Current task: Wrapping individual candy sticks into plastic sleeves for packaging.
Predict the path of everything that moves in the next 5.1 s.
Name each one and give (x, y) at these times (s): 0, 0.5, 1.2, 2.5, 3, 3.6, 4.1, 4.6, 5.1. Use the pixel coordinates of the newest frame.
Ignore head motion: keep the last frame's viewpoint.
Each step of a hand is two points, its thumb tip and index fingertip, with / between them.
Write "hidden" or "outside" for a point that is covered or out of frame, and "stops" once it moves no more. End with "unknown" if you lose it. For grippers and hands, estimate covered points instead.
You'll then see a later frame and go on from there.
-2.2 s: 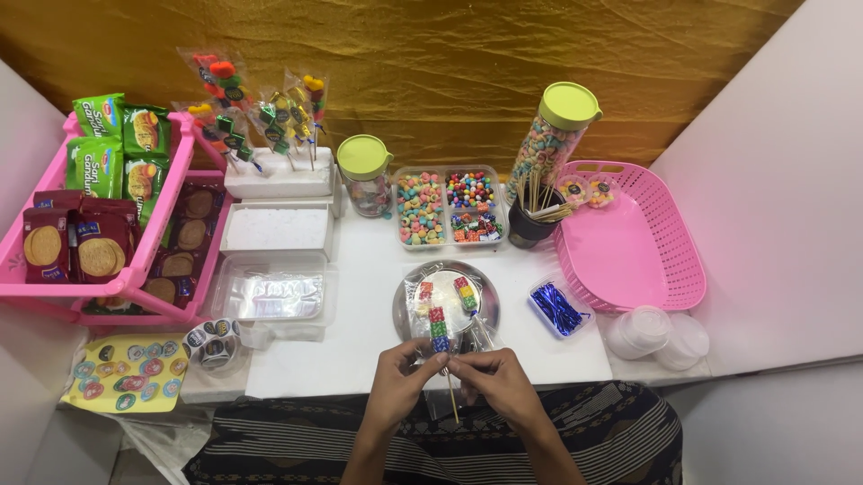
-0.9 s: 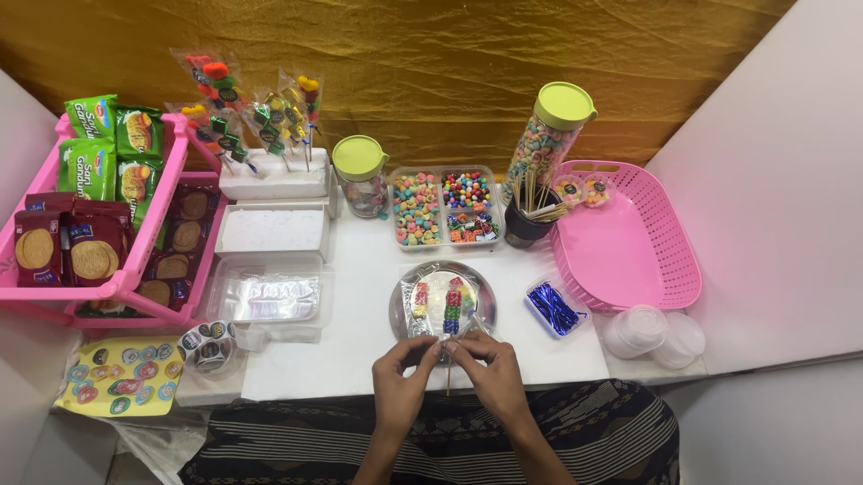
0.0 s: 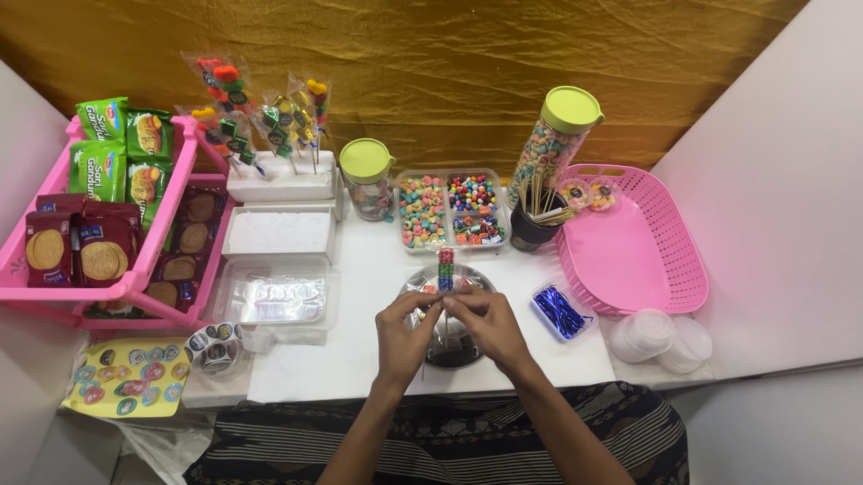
left hand: (444, 306)/(445, 296) (444, 303)/(450, 289) (448, 300)/(450, 293) (442, 296)/(442, 290) (441, 305)/(445, 300) (446, 306)/(453, 302) (447, 296)/(455, 294) (456, 286)/(462, 285) (455, 286)/(463, 287)
right hand: (439, 302)/(434, 300) (445, 291)/(438, 290) (449, 303)/(443, 309) (440, 301)/(436, 300) (443, 308)/(456, 313) (440, 314)/(458, 319) (449, 310)/(458, 317) (464, 297)/(465, 297) (455, 292)/(461, 296)

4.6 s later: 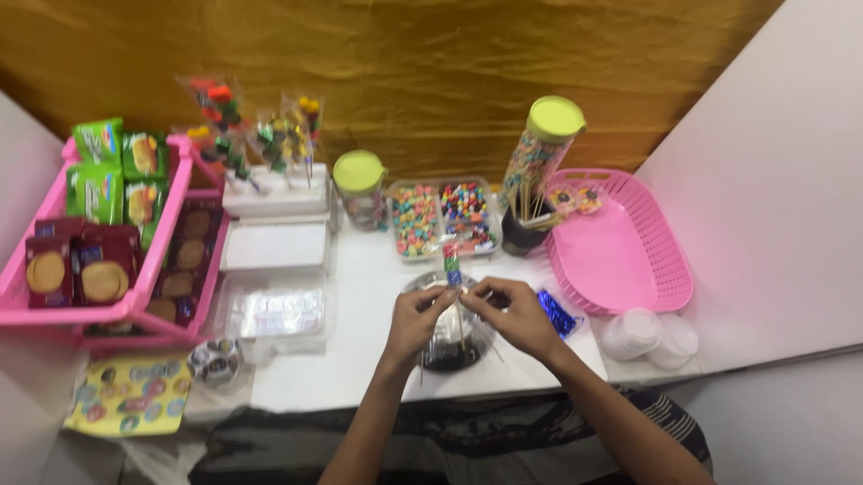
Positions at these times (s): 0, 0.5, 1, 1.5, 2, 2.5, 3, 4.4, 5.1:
red, green and blue candy stick in clear plastic sleeve: (452, 265) (453, 265) (452, 262) (444, 264) (452, 271) (458, 281) (454, 280) (458, 293) (461, 294)
left hand: (457, 292)/(462, 291) (455, 292)/(463, 293) (453, 288)/(457, 289) (451, 289)/(457, 289) (456, 299)/(460, 296) (462, 310)/(467, 306) (460, 309)/(464, 302) (461, 321)/(465, 317) (462, 322)/(467, 319)
right hand: (465, 302)/(465, 303) (456, 298)/(462, 302) (457, 294)/(465, 299) (448, 293)/(457, 285) (453, 301)/(463, 293) (451, 314)/(466, 306) (456, 309)/(461, 299) (460, 287)/(462, 279) (462, 286)/(463, 279)

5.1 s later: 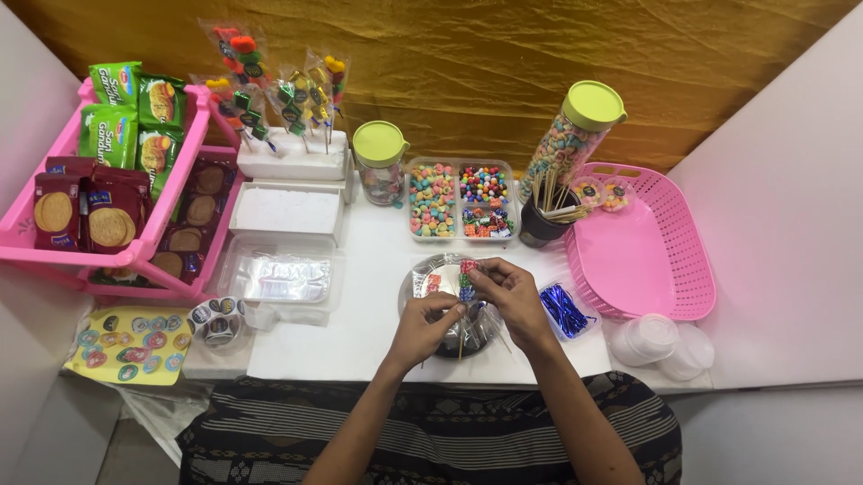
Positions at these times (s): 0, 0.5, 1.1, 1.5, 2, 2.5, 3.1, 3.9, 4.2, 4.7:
red, green and blue candy stick in clear plastic sleeve: (467, 282) (466, 280) (465, 283) (462, 279) (465, 281) (461, 280) (445, 275) (444, 274) (443, 274) (438, 285)
left hand: (465, 310)/(470, 308) (467, 309)/(472, 304) (465, 309)/(470, 308) (460, 307)/(467, 305) (464, 307)/(469, 306) (463, 307)/(468, 307) (448, 303)/(452, 305) (450, 302)/(455, 300) (449, 302)/(453, 300) (447, 312)/(449, 313)
right hand: (468, 274)/(470, 266) (468, 272)/(470, 264) (464, 277)/(473, 268) (459, 283)/(465, 270) (457, 281)/(463, 273) (465, 268)/(462, 270) (483, 275)/(475, 273) (450, 308)/(452, 301) (449, 311)/(452, 302) (442, 320)/(445, 310)

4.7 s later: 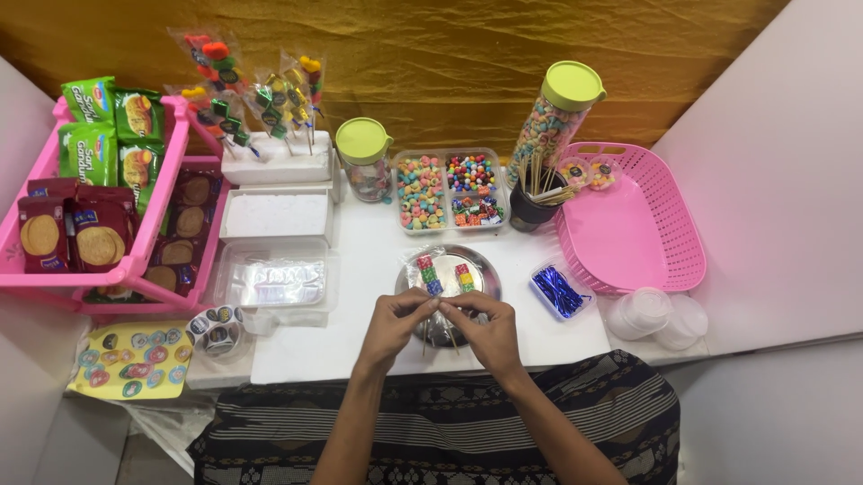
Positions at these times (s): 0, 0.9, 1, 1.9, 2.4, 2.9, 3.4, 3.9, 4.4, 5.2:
red, green and blue candy stick in clear plastic sleeve: (429, 276) (445, 284) (448, 287) (459, 286) (459, 287) (459, 287) (458, 285) (444, 277) stops
left hand: (440, 302)/(442, 304) (447, 314)/(455, 314) (451, 317)/(459, 318) (459, 316)/(465, 322) (457, 316)/(463, 320) (457, 316)/(464, 323) (458, 314)/(464, 321) (447, 306)/(455, 310) stops
right hand: (436, 310)/(438, 301) (446, 316)/(453, 305) (449, 307)/(453, 299) (456, 293)/(456, 288) (461, 287)/(456, 291) (462, 285)/(457, 288) (463, 283)/(457, 285) (567, 274)/(566, 270) (557, 294)/(557, 288) (564, 281)/(564, 275)

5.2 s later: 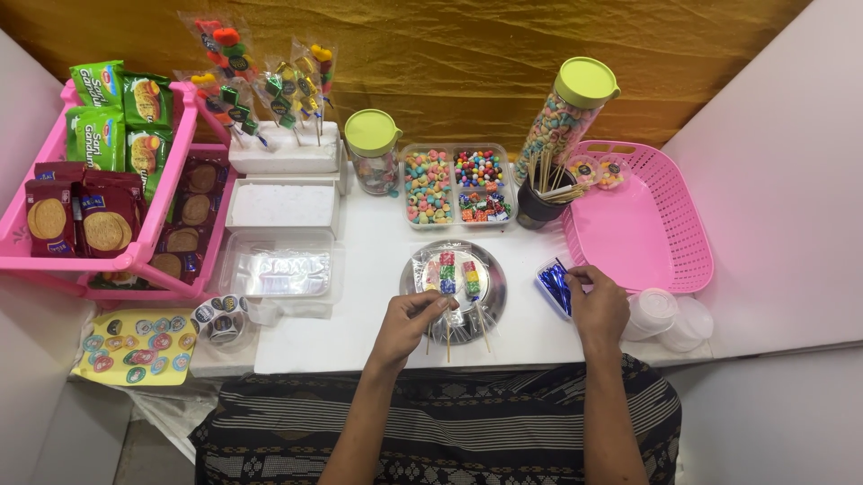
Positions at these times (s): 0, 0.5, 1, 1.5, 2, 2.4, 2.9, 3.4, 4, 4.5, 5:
red, green and blue candy stick in clear plastic sleeve: (446, 273) (453, 275) (461, 287) (459, 284) (458, 286) (459, 284) (458, 284) (461, 282) (480, 305) (469, 292) (463, 286)
blue metallic twist tie: (561, 268) (519, 283) (460, 313) (455, 311) (454, 311) (452, 310) (456, 309) (458, 310) (471, 330) (461, 319) (456, 314)
left hand: (451, 300)/(458, 307) (457, 303)/(463, 311) (459, 317)/(466, 319) (458, 315)/(465, 316) (458, 322)/(468, 321) (458, 312)/(469, 314) (457, 309)/(465, 316) (454, 307)/(462, 318) (469, 327)/(476, 337) (459, 316)/(467, 325) (455, 312)/(460, 319)
right hand: (571, 281)/(571, 275) (524, 293)/(524, 287) (466, 322)/(469, 319) (463, 318)/(468, 313) (460, 317)/(470, 311) (458, 316)/(468, 311) (460, 318)/(463, 312) (468, 315)/(469, 312) (463, 320)/(466, 314) (468, 322)/(467, 312) (459, 320)/(461, 323)

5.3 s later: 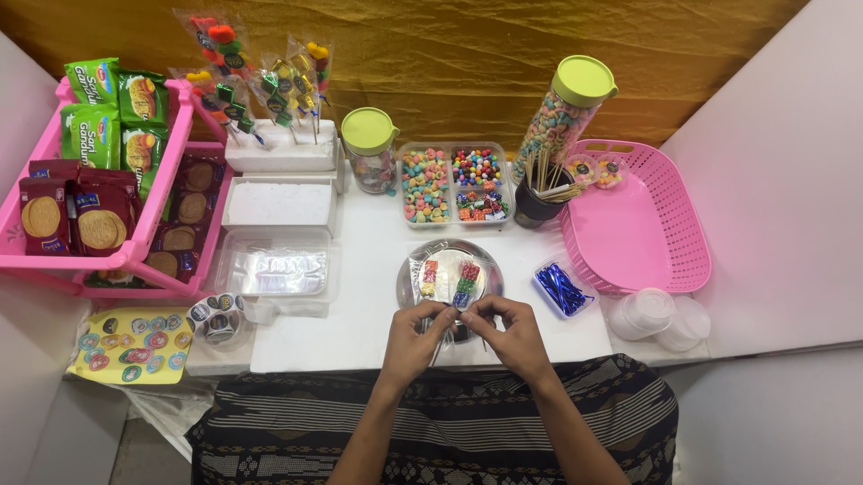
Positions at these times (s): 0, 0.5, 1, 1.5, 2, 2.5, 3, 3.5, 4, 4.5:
red, green and blue candy stick in clear plastic sleeve: (465, 286) (470, 293) (478, 296) (445, 268) (448, 267) (433, 260) (436, 268) (456, 284) (462, 287) (465, 287)
blue metallic twist tie: (457, 313) (464, 318) (469, 321) (430, 285) (426, 287) (434, 289) (438, 296) (447, 306) (455, 310) (457, 313)
left hand: (457, 311)/(460, 319) (462, 314)/(469, 328) (471, 317)/(476, 329) (442, 293)/(449, 298) (440, 295)/(447, 297) (427, 286)/(437, 295) (427, 290)/(437, 300) (445, 306)/(454, 318) (452, 311)/(460, 318) (453, 310)/(462, 320)
right hand: (459, 320)/(464, 320) (466, 318)/(470, 312) (453, 307)/(460, 303) (478, 235)/(472, 228) (429, 293)/(420, 286) (442, 291)/(433, 287) (448, 294)/(440, 294) (448, 304)/(456, 306) (458, 294)/(458, 289) (461, 302)/(467, 296)

